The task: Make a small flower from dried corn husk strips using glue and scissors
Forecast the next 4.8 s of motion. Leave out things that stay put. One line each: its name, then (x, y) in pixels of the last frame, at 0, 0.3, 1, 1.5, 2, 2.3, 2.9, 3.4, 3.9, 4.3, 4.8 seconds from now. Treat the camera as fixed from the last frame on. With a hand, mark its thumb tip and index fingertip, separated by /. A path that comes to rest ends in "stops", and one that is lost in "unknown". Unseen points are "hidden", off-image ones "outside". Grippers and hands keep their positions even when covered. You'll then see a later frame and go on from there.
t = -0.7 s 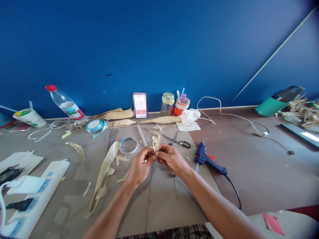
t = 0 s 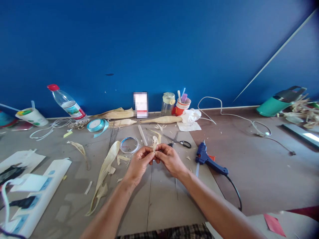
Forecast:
small corn husk petal piece: (155, 146) (153, 145) (158, 148) (157, 148) (158, 151) (162, 154) (164, 160) (156, 150) (154, 149) (151, 149) (150, 145)
left hand: (156, 153)/(154, 155) (154, 152)/(153, 154) (157, 156)/(157, 158) (157, 156)/(157, 157) (156, 156)/(154, 160) (161, 159)/(158, 164) (162, 163)/(159, 167) (155, 154)/(155, 156) (155, 156)/(155, 157) (151, 153)/(152, 153) (149, 149)/(148, 150)
right hand: (153, 152)/(156, 152) (155, 153)/(154, 151) (160, 147)/(161, 151) (158, 149)/(161, 153) (171, 136)/(166, 142) (164, 145)/(163, 151) (159, 151)/(162, 153) (162, 147)/(161, 143) (156, 155)/(154, 158) (153, 166)/(150, 167) (168, 144)/(164, 148)

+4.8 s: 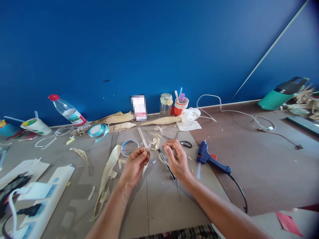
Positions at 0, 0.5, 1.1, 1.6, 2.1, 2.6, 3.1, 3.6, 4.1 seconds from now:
small corn husk petal piece: (149, 148) (148, 148) (147, 159) (149, 159) (149, 159) (151, 159) (150, 159) (147, 161) (142, 150)
right hand: (166, 146)/(163, 150) (157, 153)/(156, 157) (148, 172)/(150, 175) (150, 166)/(152, 169) (149, 163)/(151, 167) (149, 163)/(151, 166) (147, 162)/(152, 167) (145, 169)/(151, 171) (145, 173)/(149, 175)

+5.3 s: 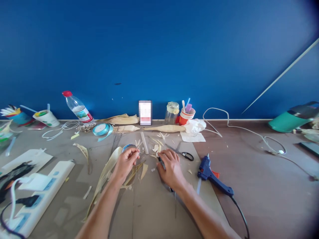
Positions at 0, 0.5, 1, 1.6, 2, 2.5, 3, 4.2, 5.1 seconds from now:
short tan corn husk strip: (132, 175) (132, 175) (137, 169) (144, 161) (152, 157) (153, 163) (151, 170) (153, 165) (163, 172)
left hand: (139, 152)/(140, 152) (138, 151)/(139, 151) (140, 153)/(141, 153) (141, 154)/(142, 154) (142, 155)/(142, 154) (141, 155)/(143, 154) (151, 163)/(153, 165) (148, 159)/(149, 154) (155, 170)/(160, 168)
right hand: (160, 162)/(157, 154) (160, 162)/(156, 156) (150, 177)/(147, 175) (153, 171)/(148, 167) (167, 158)/(163, 157) (167, 159)/(163, 158) (161, 162)/(159, 153) (155, 165)/(155, 154) (165, 169)/(164, 159)

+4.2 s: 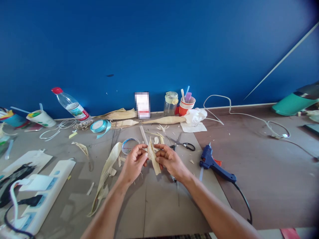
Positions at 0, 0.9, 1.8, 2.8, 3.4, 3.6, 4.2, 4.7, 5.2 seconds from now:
black and silver pen: (173, 177) (168, 164) (187, 139) (185, 140) (213, 134) (199, 137) (169, 156) (167, 156) (165, 153)
short tan corn husk strip: (154, 158) (164, 165) (165, 156) (158, 161) (152, 163) (153, 159) (152, 152) (159, 154) (160, 159)
left hand: (148, 152)/(149, 147) (156, 163)/(161, 161) (156, 165)/(162, 167) (151, 155)/(152, 151) (151, 154)/(151, 152) (143, 149)/(142, 148) (144, 148)/(142, 147) (152, 160)/(158, 157) (161, 171)/(165, 171)
right hand: (156, 159)/(155, 147) (166, 161)/(165, 151) (180, 140)/(179, 136) (186, 141)/(177, 133) (218, 135)/(198, 125) (194, 137)/(192, 128) (161, 154)/(160, 148) (168, 151)/(162, 148) (170, 150)/(164, 148)

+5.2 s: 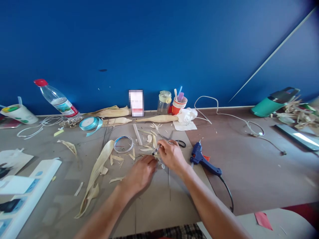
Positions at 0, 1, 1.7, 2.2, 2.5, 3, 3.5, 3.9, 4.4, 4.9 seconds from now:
black and silver pen: (158, 150) (176, 152) (172, 161) (179, 159) stops
short tan corn husk strip: (153, 156) (160, 162) (156, 159) stops
left hand: (154, 168)/(158, 167) (155, 176)/(160, 166) (155, 177)/(162, 165) (154, 175)/(162, 165) stops
right hand: (162, 146)/(157, 145) (171, 148)/(162, 146) (161, 158)/(158, 155) (163, 157)/(164, 159) (162, 158)/(164, 160) stops

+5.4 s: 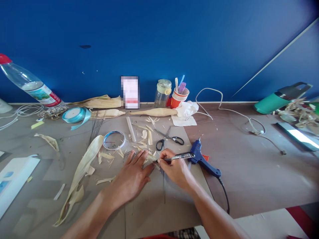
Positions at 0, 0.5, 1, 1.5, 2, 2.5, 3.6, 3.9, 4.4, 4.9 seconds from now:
black and silver pen: (176, 157) (178, 156) (179, 155) (185, 153) (174, 156) (173, 155) (174, 155) (176, 154) (178, 153) (180, 151)
right hand: (161, 160)/(161, 162) (164, 161)/(164, 163) (167, 161)/(168, 164) (165, 157)/(167, 159) (159, 158)/(159, 159) (158, 158)/(158, 159) (160, 158)/(160, 160) (161, 159)/(162, 160) (164, 159)/(165, 161) (167, 159)/(168, 161)

